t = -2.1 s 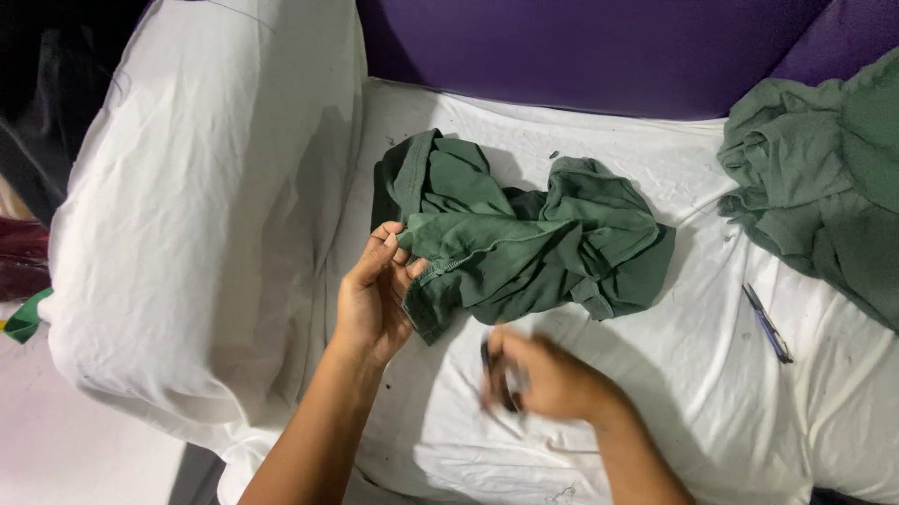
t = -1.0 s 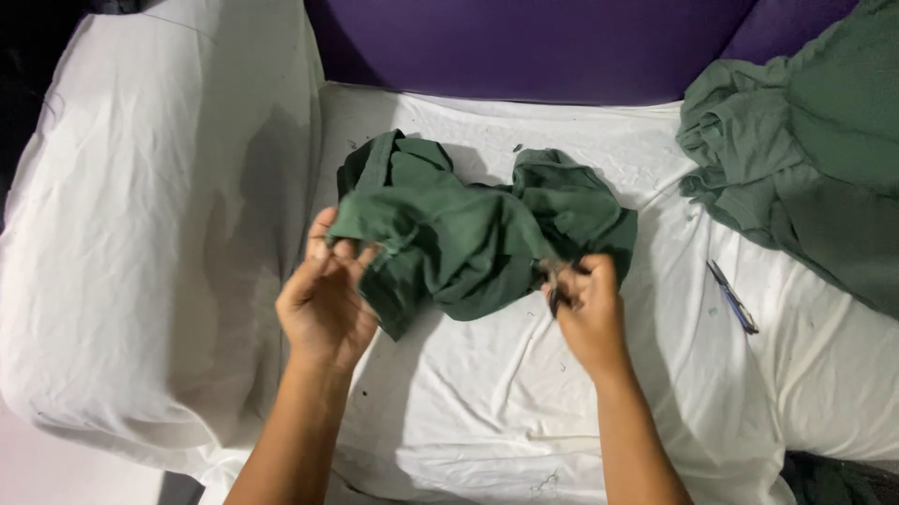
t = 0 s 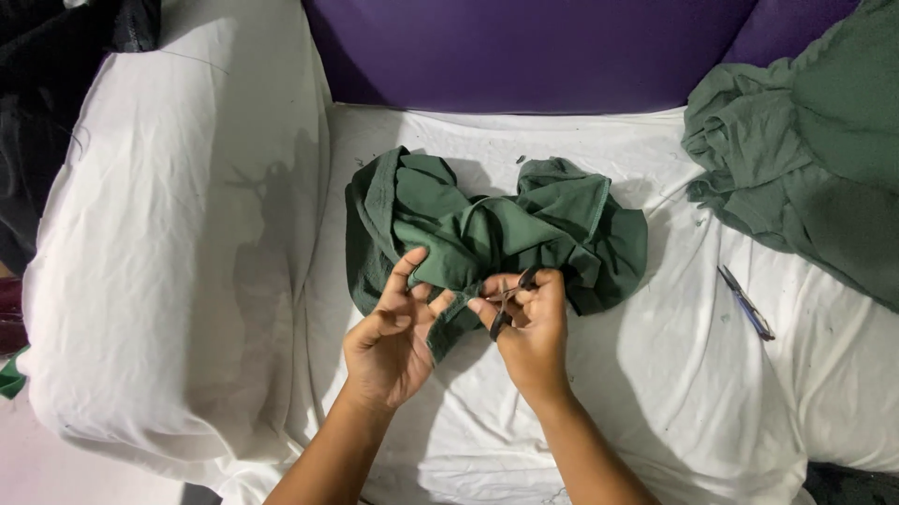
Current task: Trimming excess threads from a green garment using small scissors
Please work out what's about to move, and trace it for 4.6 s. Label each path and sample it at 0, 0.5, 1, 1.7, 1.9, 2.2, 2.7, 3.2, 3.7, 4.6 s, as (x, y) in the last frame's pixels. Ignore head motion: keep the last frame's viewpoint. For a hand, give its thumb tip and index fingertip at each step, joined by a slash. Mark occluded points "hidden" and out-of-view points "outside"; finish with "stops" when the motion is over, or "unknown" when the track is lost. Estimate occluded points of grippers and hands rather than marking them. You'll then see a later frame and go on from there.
small black-handled scissors: (508, 299) (503, 294) (566, 275) (554, 276) (554, 277) (553, 278) (546, 280) (543, 281) (529, 306) (532, 287)
left hand: (404, 329)/(417, 257) (426, 328)/(427, 259) (411, 283)/(411, 267) (440, 293)/(445, 283) (443, 295)/(446, 284) (447, 300)/(447, 286) (441, 293)/(446, 288) (452, 301)/(456, 289) (456, 305)/(457, 296) (415, 312)/(432, 297)
right hand: (475, 301)/(519, 283) (468, 297)/(509, 278) (516, 283)/(549, 265) (504, 288)/(532, 266) (505, 285)/(532, 265) (501, 288)/(530, 265) (498, 284)/(529, 266) (503, 282)/(530, 268) (481, 321)/(524, 288) (529, 305)/(547, 258)

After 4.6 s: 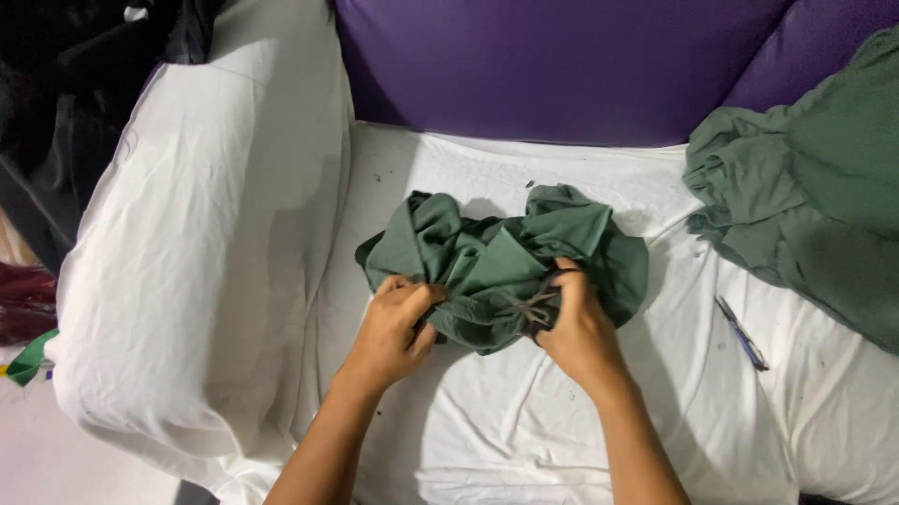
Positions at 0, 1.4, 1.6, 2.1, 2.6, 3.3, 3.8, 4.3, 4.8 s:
green collared shirt: (503, 271) (508, 204) (512, 209) (498, 218) (497, 234) (513, 274) (507, 268) stops
small black-handled scissors: (537, 304) (492, 334) (441, 372) (544, 352) (525, 358) (684, 350) (524, 268) (555, 266) (527, 247)
left hand: (425, 322)/(442, 308) (421, 201)/(421, 180) (438, 229)/(449, 206) (420, 280)/(437, 253) (455, 359)/(468, 314) (464, 395)/(473, 374) (422, 288)/(386, 251) (396, 331)/(380, 303) (397, 320)/(403, 289)
right hand: (533, 322)/(552, 277) (476, 345)/(494, 312) (449, 368)/(455, 342) (530, 359)/(551, 337) (491, 380)/(534, 326) (664, 361)/(692, 338) (526, 285)/(547, 265) (547, 277)/(575, 259) (511, 251)/(533, 237)

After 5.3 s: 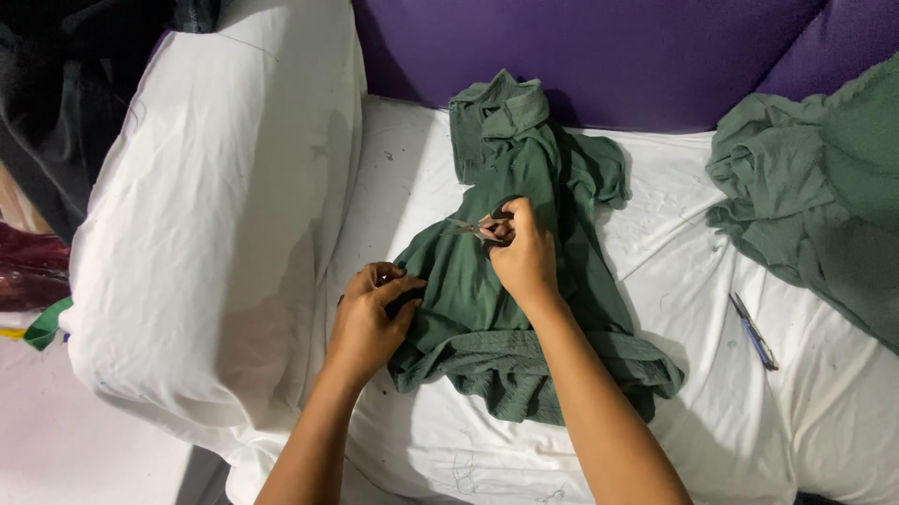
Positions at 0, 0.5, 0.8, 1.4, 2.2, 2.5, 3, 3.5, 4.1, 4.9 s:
green collared shirt: (508, 261) (508, 261) (510, 256) (518, 259) (520, 265) (525, 245) (537, 240) (528, 238) (529, 238) (534, 264)
small black-handled scissors: (485, 229) (479, 223) (536, 288) (540, 362) (557, 403) (628, 336) (641, 341) (574, 296) (610, 310) (630, 375)
left hand: (412, 303)/(423, 284) (406, 294)/(410, 293) (401, 288)/(412, 285) (417, 335)/(411, 344) (394, 358)/(399, 316) (374, 302)/(383, 283) (386, 320)/(405, 293) (413, 288)/(381, 270) (369, 312)/(356, 275) (405, 388)/(409, 356)
right hand: (482, 235)/(501, 216) (482, 228)/(498, 209) (494, 297)/(523, 279) (537, 371)/(548, 349) (563, 416)/(578, 384) (628, 335)/(637, 321) (608, 356)/(652, 326) (573, 307)/(586, 284) (611, 313)/(629, 297) (617, 389)/(634, 363)

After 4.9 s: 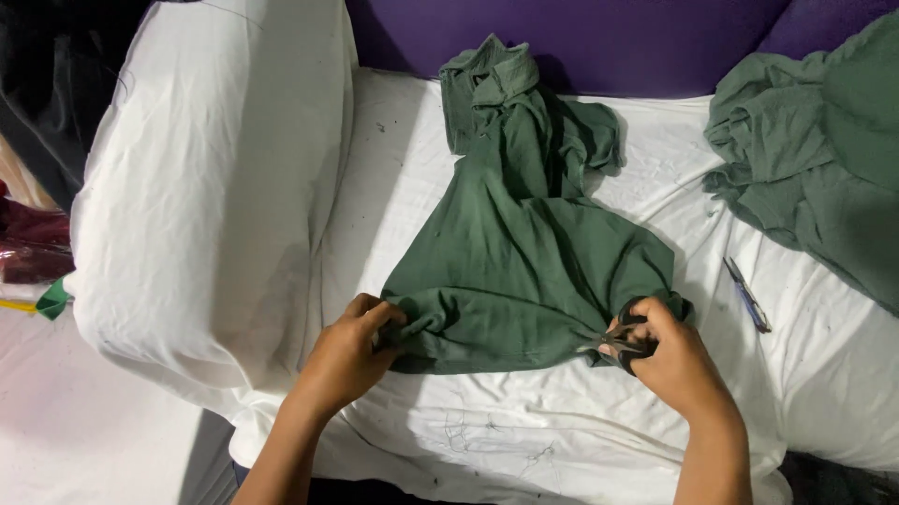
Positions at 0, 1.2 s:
small black-handled scissors: (618, 339) (551, 338)
left hand: (396, 353)/(400, 323) (390, 324)/(399, 305)
right hand: (606, 353)/(623, 328) (537, 351)/(548, 322)

